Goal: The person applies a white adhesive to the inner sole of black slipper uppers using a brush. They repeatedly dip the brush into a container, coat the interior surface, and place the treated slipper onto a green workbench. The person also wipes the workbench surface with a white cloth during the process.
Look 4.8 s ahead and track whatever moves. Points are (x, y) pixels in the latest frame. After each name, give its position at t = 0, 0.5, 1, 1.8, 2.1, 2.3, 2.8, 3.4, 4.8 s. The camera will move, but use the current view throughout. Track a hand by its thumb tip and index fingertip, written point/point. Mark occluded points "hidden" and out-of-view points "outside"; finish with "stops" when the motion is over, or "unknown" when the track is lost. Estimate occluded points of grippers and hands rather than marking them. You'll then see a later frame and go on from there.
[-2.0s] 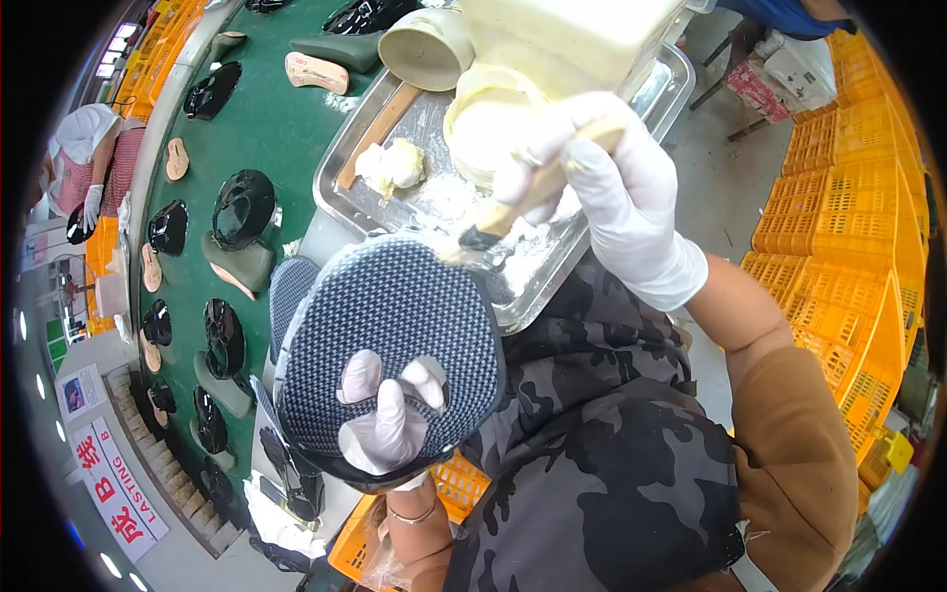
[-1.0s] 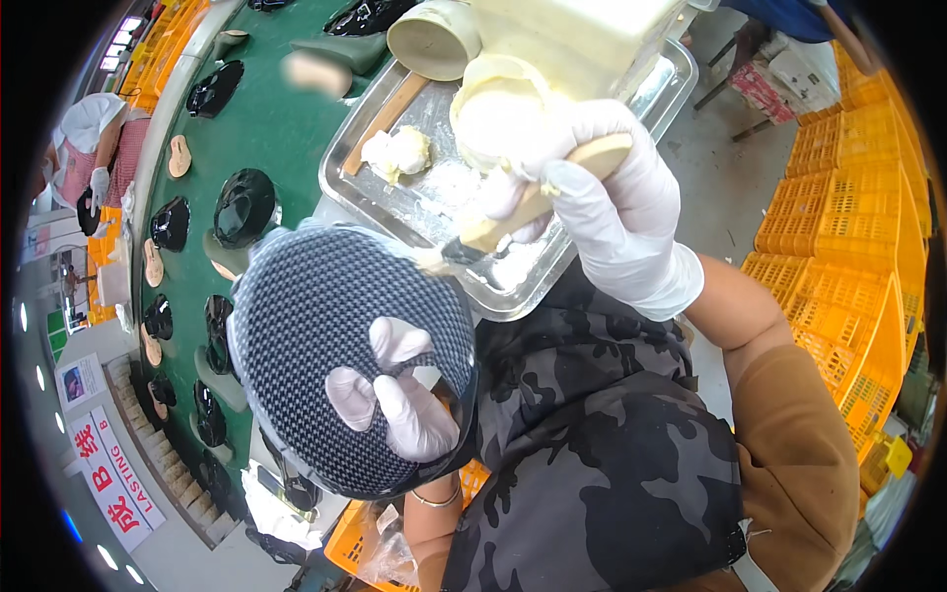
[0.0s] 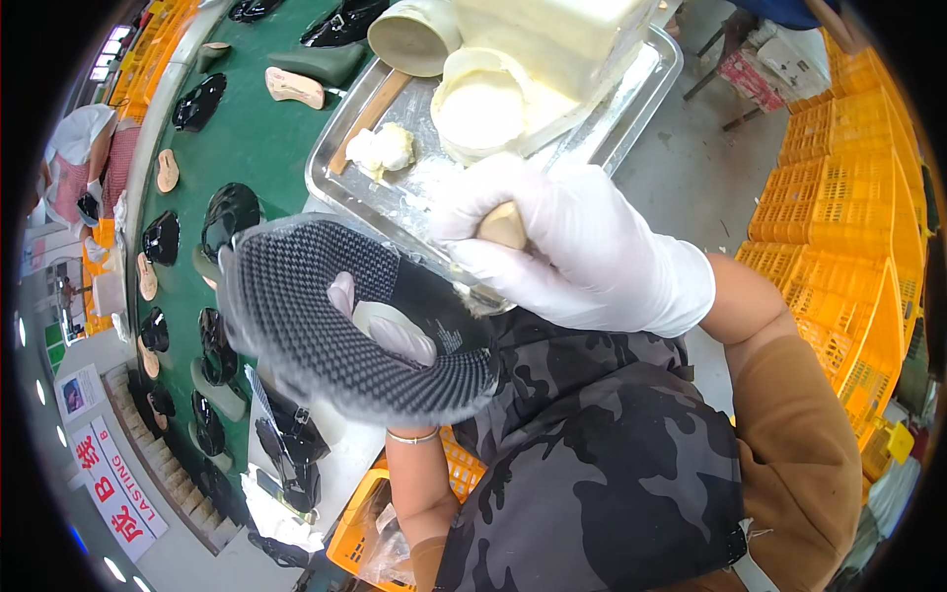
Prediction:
wooden-handled glue brush: (496, 249) (548, 284) (577, 272) (609, 161) (575, 189) (545, 211) (570, 124) (550, 174) (589, 75)
glossy black mesh-lined shoe upper: (363, 320) (355, 376) (340, 410) (305, 365) (314, 370) (314, 373) (330, 367) (354, 349) (382, 259)
left hand: (352, 312)/(332, 287) (382, 321)/(313, 304) (367, 325)/(301, 308) (333, 376)/(282, 370) (339, 382)/(287, 373) (340, 384)/(287, 373) (352, 379)/(307, 368) (386, 368)/(337, 348) (403, 284)/(359, 262)
right hand: (465, 253)/(457, 214) (519, 312)/(519, 238) (572, 295)/(574, 230) (613, 149)/(619, 124) (560, 196)/(567, 179) (537, 199)/(543, 183) (573, 142)/(570, 118) (542, 195)/(545, 175) (654, 78)/(649, 58)

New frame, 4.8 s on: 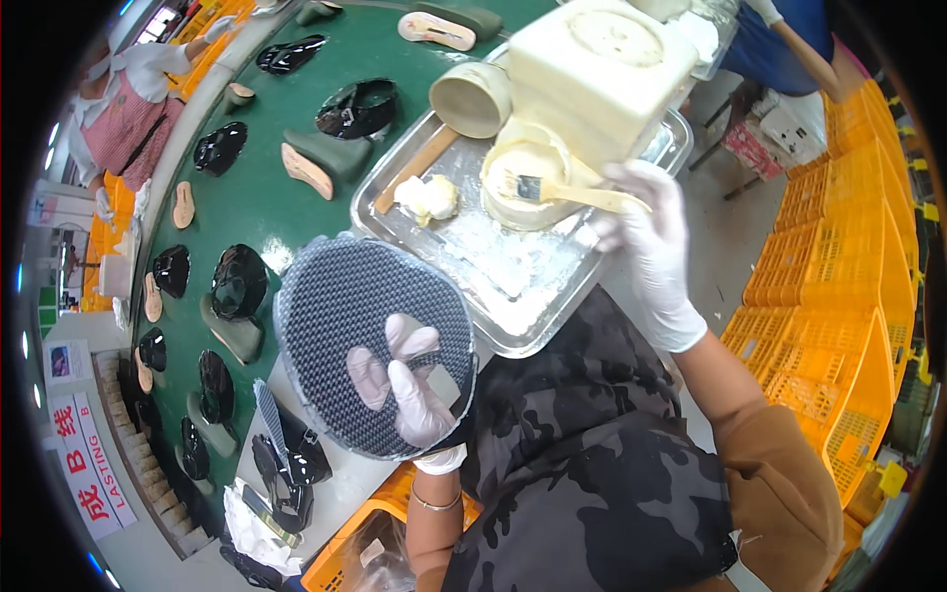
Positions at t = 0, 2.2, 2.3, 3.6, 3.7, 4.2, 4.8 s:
wooden-handled glue brush: (574, 194) (584, 200) (584, 200) (584, 200) (584, 200) (584, 200) (626, 167)
glossy black mesh-lined shoe upper: (377, 348) outside outside (455, 7) (453, 6) (454, 23) (454, 23)
left hand: (393, 372)/(358, 348) (421, 269)/(395, 236) (423, 273)/(395, 239) (437, 281)/(405, 243) (435, 279)/(407, 241) (448, 265)/(416, 234) (369, 439)/(334, 424)
right hand: (634, 199)/(634, 175) outside outside outside/(470, 5) (496, 1)/(470, 1) (543, 125)/(520, 111) (651, 199)/(644, 169)

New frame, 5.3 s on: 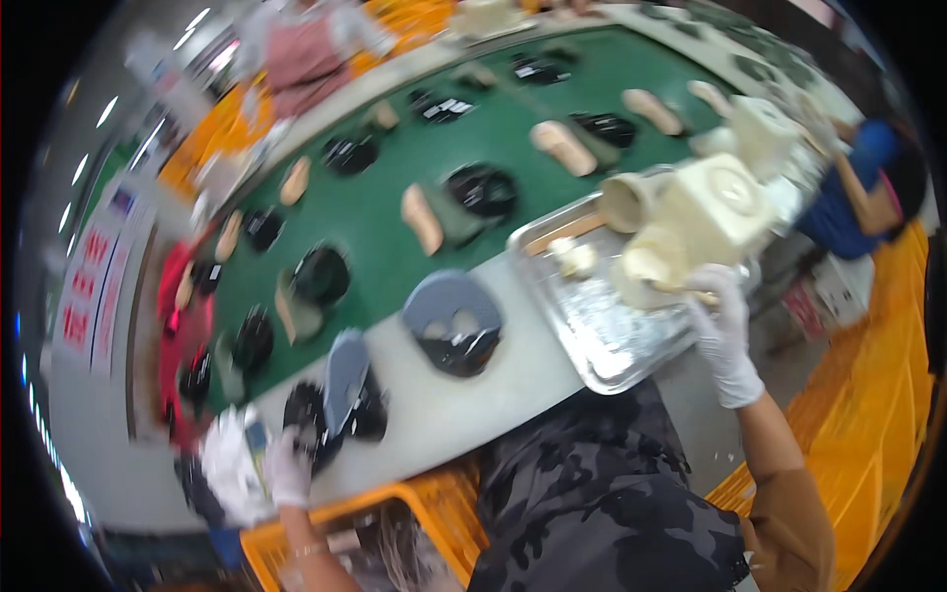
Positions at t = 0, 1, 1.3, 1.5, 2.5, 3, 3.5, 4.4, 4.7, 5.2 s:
wooden-handled glue brush: (684, 290) (670, 286) (694, 284) (713, 280) (700, 293) (698, 287) (691, 267) (694, 303) (693, 324) (689, 318)
glossy black mesh-lined shoe upper: (308, 422) (554, 363) (598, 379) (617, 376) (600, 381) (578, 377) (590, 370) (524, 379) (521, 381) (552, 383)
left hand: (301, 457)/(298, 437) (528, 371)/(554, 332) (582, 371)/(604, 349) (600, 363)/(625, 348) (588, 381)/(592, 363) (575, 386)/(570, 365) (586, 409)/(589, 384) (516, 376)/(544, 355) (535, 379)/(535, 355) (537, 381)/(527, 337)
right hand: (690, 298)/(695, 283) (683, 286)/(681, 271) (707, 277)/(710, 262) (723, 273)/(731, 251) (709, 281)/(712, 268) (721, 273)/(717, 260) (723, 252)/(715, 240) (714, 290)/(714, 272) (707, 310)/(710, 288) (693, 311)/(707, 290)

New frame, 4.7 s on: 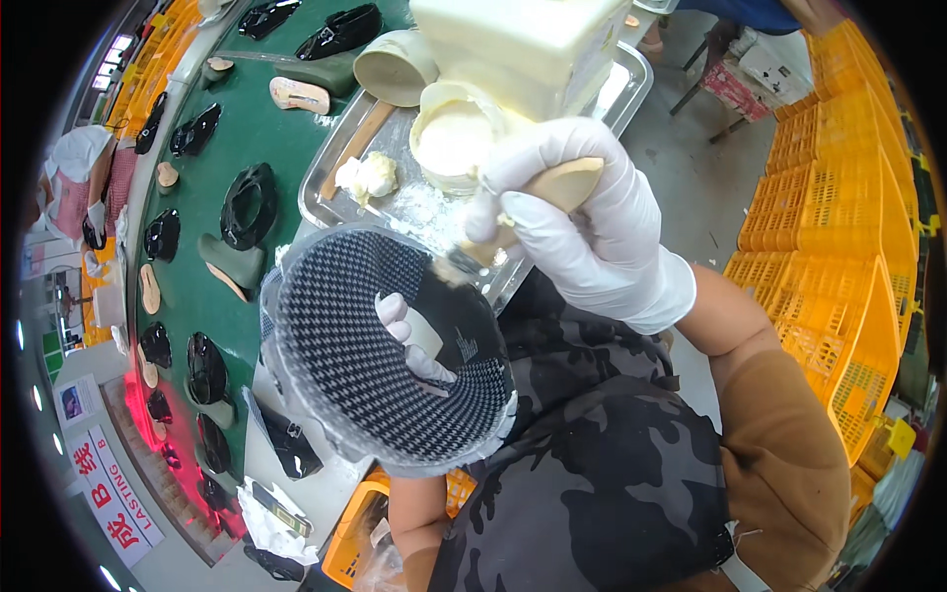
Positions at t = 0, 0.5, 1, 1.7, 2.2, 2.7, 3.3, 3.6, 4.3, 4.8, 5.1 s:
wooden-handled glue brush: (511, 225) (489, 229) (561, 303) (490, 164) (513, 161) stops
glossy black mesh-lined shoe upper: (394, 348) (395, 363) (374, 384) (329, 334) (351, 291) (368, 302) outside outside outside outside outside
left hand: (402, 342)/(396, 308) (367, 382)/(332, 339) (377, 381)/(342, 337) (376, 356)/(329, 327) (366, 337)/(316, 299) (398, 360)/(341, 318) (391, 248)/(342, 222) (376, 256)/(331, 234) (392, 276)/(357, 240) (398, 265)/(367, 234) (388, 259)/(358, 236)
right hand: (509, 203)/(494, 163) (468, 231)/(474, 180) (564, 251)/(549, 220) (519, 149)/(531, 108) (582, 159)/(587, 127) (484, 300)/(450, 333) outside outside outside outside (366, 28)/(368, 16)

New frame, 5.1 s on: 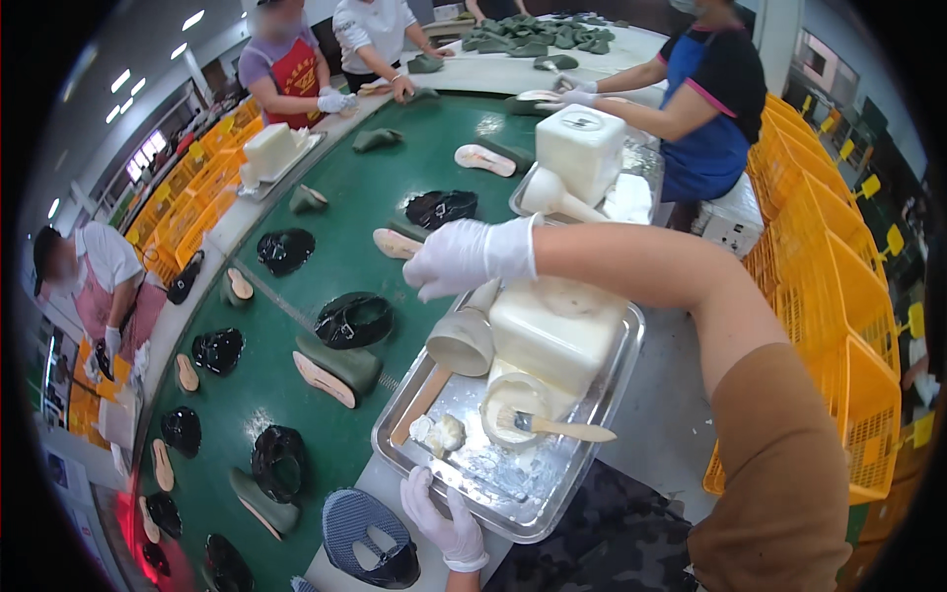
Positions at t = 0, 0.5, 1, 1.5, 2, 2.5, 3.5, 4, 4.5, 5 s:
left hand: (453, 494)/(428, 476) (473, 503)/(451, 488) (461, 520)/(443, 506) (466, 520)/(447, 507) (463, 521)/(448, 507) (461, 522)/(447, 509) (491, 536)/(473, 525) (466, 528)/(453, 515) (454, 522)/(443, 511) (453, 522)/(441, 511)
right hand: (430, 299)/(428, 283) (444, 297)/(444, 283) (442, 300)/(442, 284) (441, 303)/(441, 285) (443, 305)/(443, 287) (443, 305)/(441, 289) (460, 280)/(463, 277) (451, 302)/(451, 287) stops

